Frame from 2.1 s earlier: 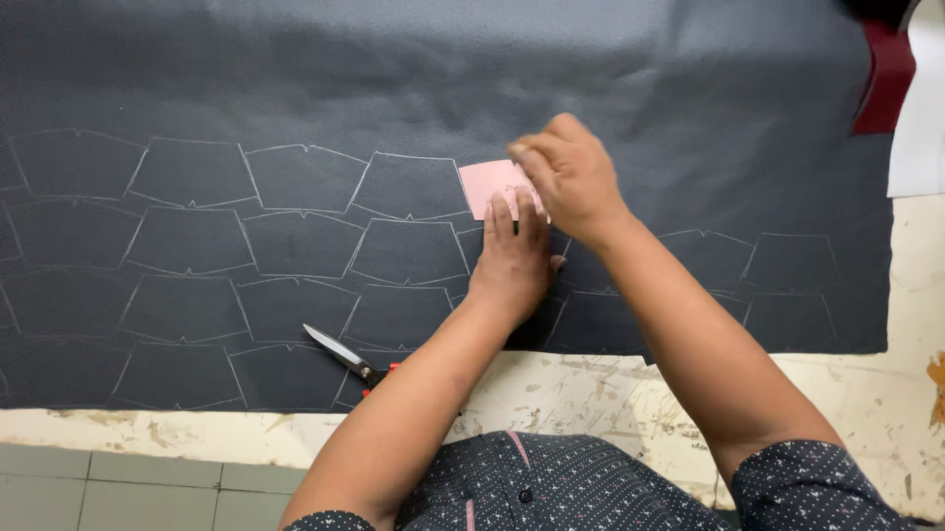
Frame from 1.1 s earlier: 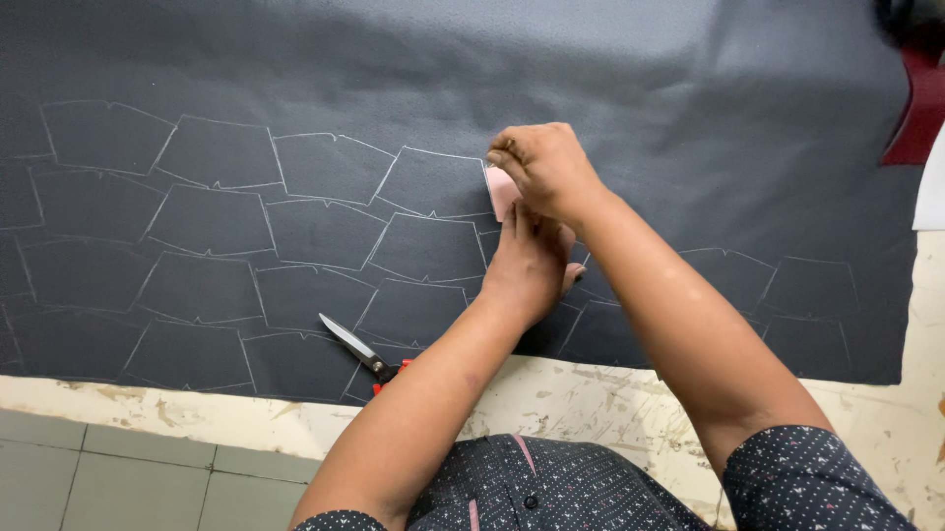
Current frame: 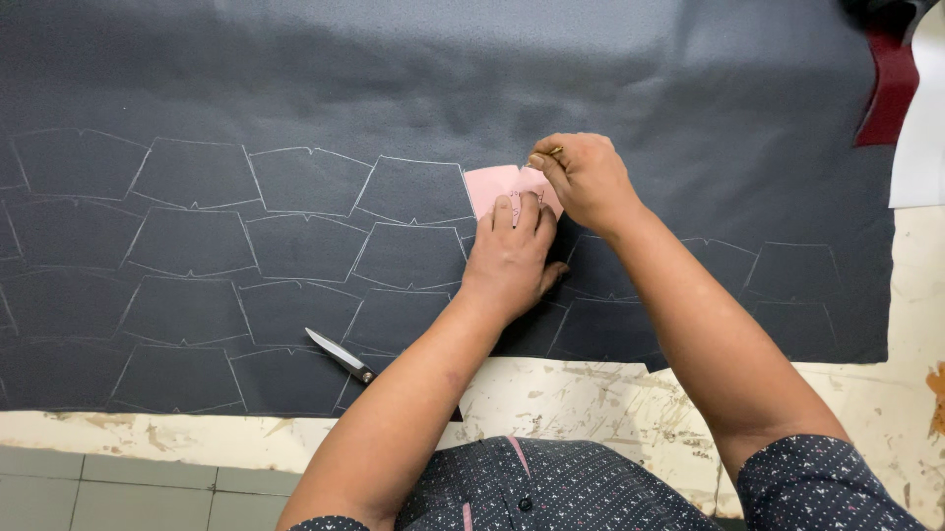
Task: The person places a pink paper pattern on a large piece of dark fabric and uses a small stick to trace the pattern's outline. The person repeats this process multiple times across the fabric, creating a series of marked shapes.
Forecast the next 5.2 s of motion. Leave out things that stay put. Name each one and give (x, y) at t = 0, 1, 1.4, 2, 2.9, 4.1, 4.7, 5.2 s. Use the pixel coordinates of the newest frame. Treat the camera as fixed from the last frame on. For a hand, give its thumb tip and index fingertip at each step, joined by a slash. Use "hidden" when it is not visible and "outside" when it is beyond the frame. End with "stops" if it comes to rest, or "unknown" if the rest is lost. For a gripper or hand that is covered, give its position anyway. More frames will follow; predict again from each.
pink paper pattern: (511, 189) (537, 201) (536, 202) (526, 198) (621, 204) stops
thin gold marking stick: (545, 153) (581, 216) (571, 228) (564, 210) (698, 207) (683, 215) (681, 217) (710, 195)
left hand: (562, 270)/(546, 204) (544, 167)/(528, 190) (535, 154)/(530, 194) (517, 214)/(517, 175) (567, 227)/(567, 212) (565, 225)/(562, 220) (563, 226)/(562, 217) (636, 293)/(624, 236)
right hand: (531, 157)/(534, 156) (569, 215)/(570, 218) (558, 232)/(557, 227) (551, 215)/(545, 220) (660, 218)/(667, 210) (657, 219)/(663, 213) (654, 220)/(662, 212) (723, 167)/(703, 169)

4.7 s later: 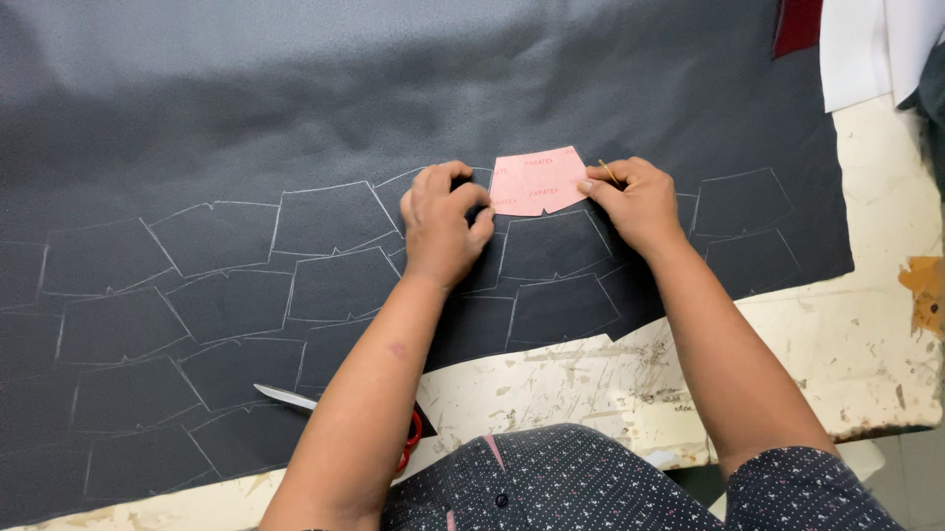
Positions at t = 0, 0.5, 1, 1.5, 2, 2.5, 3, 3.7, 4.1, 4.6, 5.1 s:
pink paper pattern: (539, 181) (540, 177) (545, 174) (509, 188) (511, 185) (542, 172) (560, 178) (556, 177) (556, 177) (557, 175) (545, 173)
thin gold marking stick: (610, 174) (625, 148) (504, 175) (504, 143) (513, 139) (595, 129) (622, 180) (573, 207) (568, 210) (535, 214) hidden
left hand: (489, 215)/(485, 206) (580, 262)/(555, 209) (585, 276)/(568, 215) (582, 276)/(563, 207) (573, 270)/(565, 219) (564, 240)/(562, 201) (556, 168)/(547, 161) (543, 147)/(544, 158) (540, 142)/(544, 165) (530, 135)/(549, 158) (556, 232)/(553, 197)
right hand: (583, 184)/(591, 173) (629, 117)/(614, 122) (489, 185)/(493, 189) (484, 149)/(493, 149) (497, 142)/(502, 143) (578, 130)/(581, 132) (611, 178)/(610, 181) (562, 210)/(565, 207) (559, 213)/(560, 210) (528, 218)/(529, 210) (619, 213)/(611, 205)

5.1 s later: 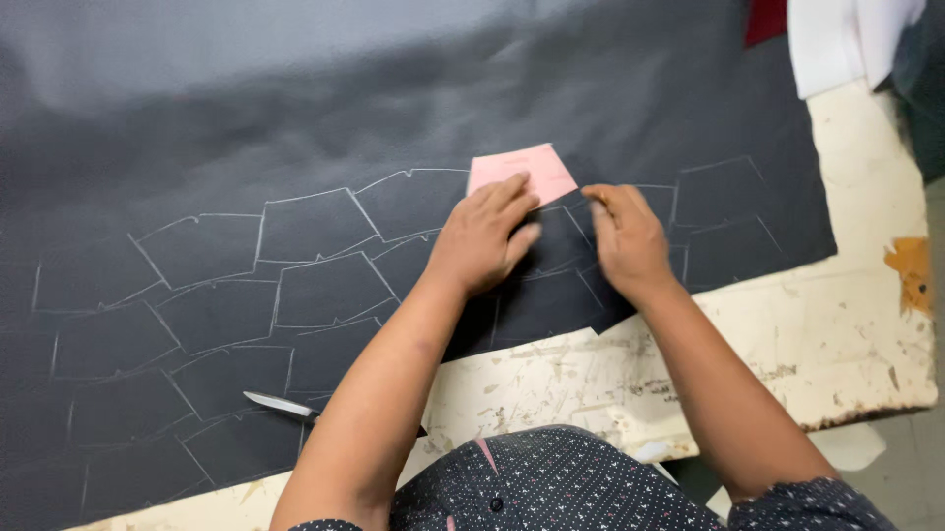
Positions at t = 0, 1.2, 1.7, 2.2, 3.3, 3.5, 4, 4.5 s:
pink paper pattern: (523, 173) (526, 177) (623, 141) (617, 148) (610, 155) stops
left hand: (536, 230)/(533, 195) (532, 248)/(513, 177) (535, 242)/(512, 173) (572, 162)/(565, 129) (568, 164)/(559, 153) (568, 163)/(560, 153) (568, 166)/(559, 154) (662, 220)/(636, 169)
right hand: (598, 208)/(590, 200) (544, 204)/(535, 132) (646, 171)/(643, 151) (657, 167)/(666, 126) (653, 166)/(658, 131) (653, 165)/(658, 130) (654, 168)/(660, 130) (657, 115)/(650, 113)

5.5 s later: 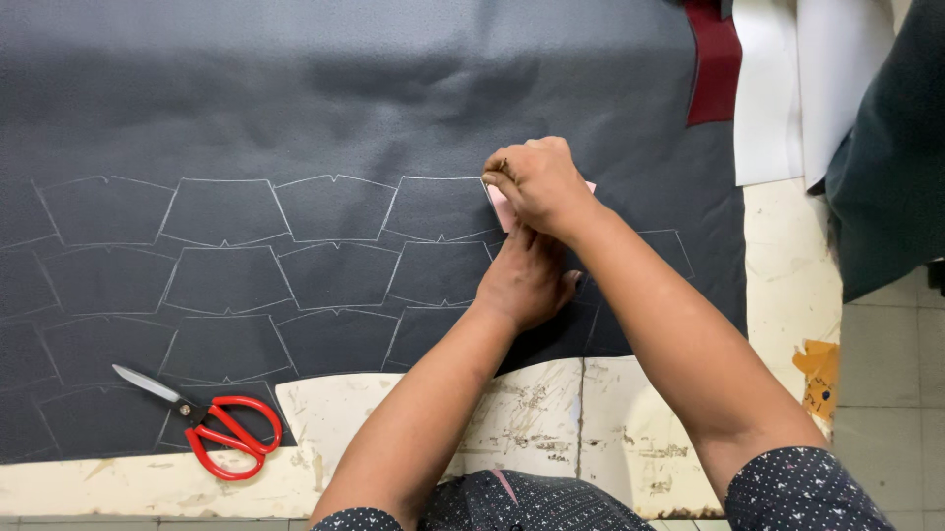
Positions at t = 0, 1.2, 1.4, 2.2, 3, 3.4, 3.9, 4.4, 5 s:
pink paper pattern: (509, 208) (531, 199) (532, 198) (555, 199) (558, 201) (562, 195) (558, 206) (653, 199) (639, 199)
thin gold marking stick: (495, 165) (567, 160) (570, 160) (619, 181) (574, 225) (559, 224) (587, 176) (742, 191) (710, 192)
left hand: (577, 281)/(570, 219) (577, 277)/(556, 216) (577, 276)/(557, 216) (565, 196)/(552, 220) (561, 161)/(558, 207) (557, 156)/(561, 203) (550, 170)/(552, 200) (588, 219)/(587, 191) (591, 226)/(589, 220)
right hand: (480, 172)/(485, 175) (552, 161)/(551, 160) (554, 159)/(554, 159) (603, 181)/(605, 181) (563, 230)/(564, 226) (545, 232)/(540, 227) (568, 217)/(597, 187) (699, 209)/(707, 198) (675, 203)/(686, 191)

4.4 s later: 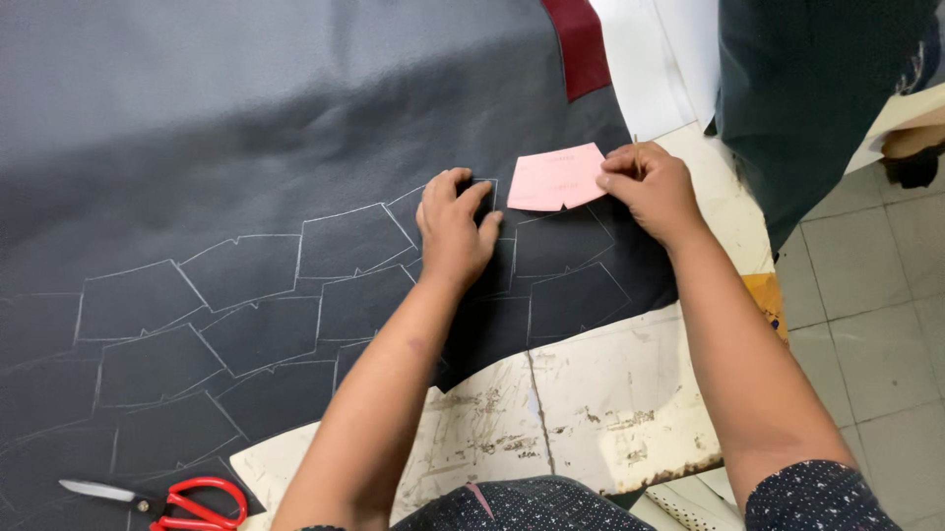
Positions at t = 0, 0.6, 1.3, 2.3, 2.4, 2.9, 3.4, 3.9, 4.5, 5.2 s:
pink paper pattern: (558, 178) (544, 182) (542, 183) (542, 183) (542, 184) (544, 180) (556, 172) (516, 190) (543, 180) (549, 176)
thin gold marking stick: (636, 150) (611, 157) (606, 158) (603, 159) (601, 160) (599, 150) (506, 184) (512, 150) (573, 134) (616, 172)
left hand: (496, 214)/(488, 187) (503, 219)/(499, 214) (499, 220)/(498, 216) (500, 216)/(496, 212) (498, 223)/(504, 211) (578, 260)/(557, 211) (578, 256)/(561, 217) (580, 260)/(561, 214) (580, 267)/(560, 206) (556, 220)/(558, 209)
right hand: (601, 177)/(608, 164) (582, 176)/(591, 162) (578, 180)/(585, 172) (579, 180)/(587, 174) (579, 181)/(587, 174) (603, 119)/(595, 122) (495, 190)/(496, 197) (501, 154)/(503, 157) (556, 139)/(560, 139) (608, 167)/(606, 168)

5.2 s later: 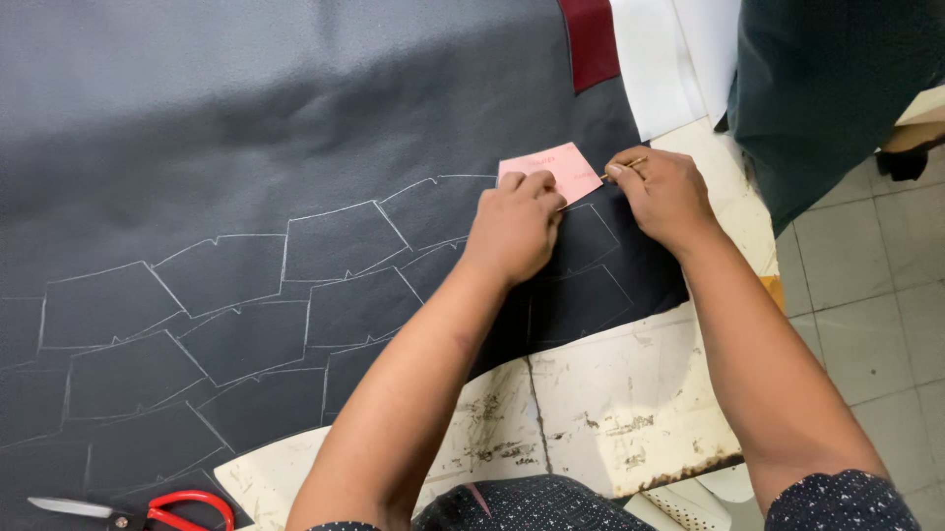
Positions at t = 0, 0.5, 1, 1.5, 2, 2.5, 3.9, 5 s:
thin gold marking stick: (622, 168) (613, 184) (578, 202) (577, 207) (537, 213) (581, 279) (578, 285) hidden
left hand: (557, 219)/(558, 206) (553, 167)/(545, 211) (551, 162)/(544, 206) (548, 157)/(547, 193) (544, 141)/(547, 185) (549, 231)/(556, 188) (357, 386)/(338, 339) (324, 432)/(312, 386)
right hand: (613, 164)/(611, 163) (601, 183)/(600, 185) (569, 205)/(569, 204) (567, 210)/(566, 208) (529, 218)/(519, 213) (594, 289)/(583, 268) (577, 288)/(577, 268) (576, 191)/(575, 172)

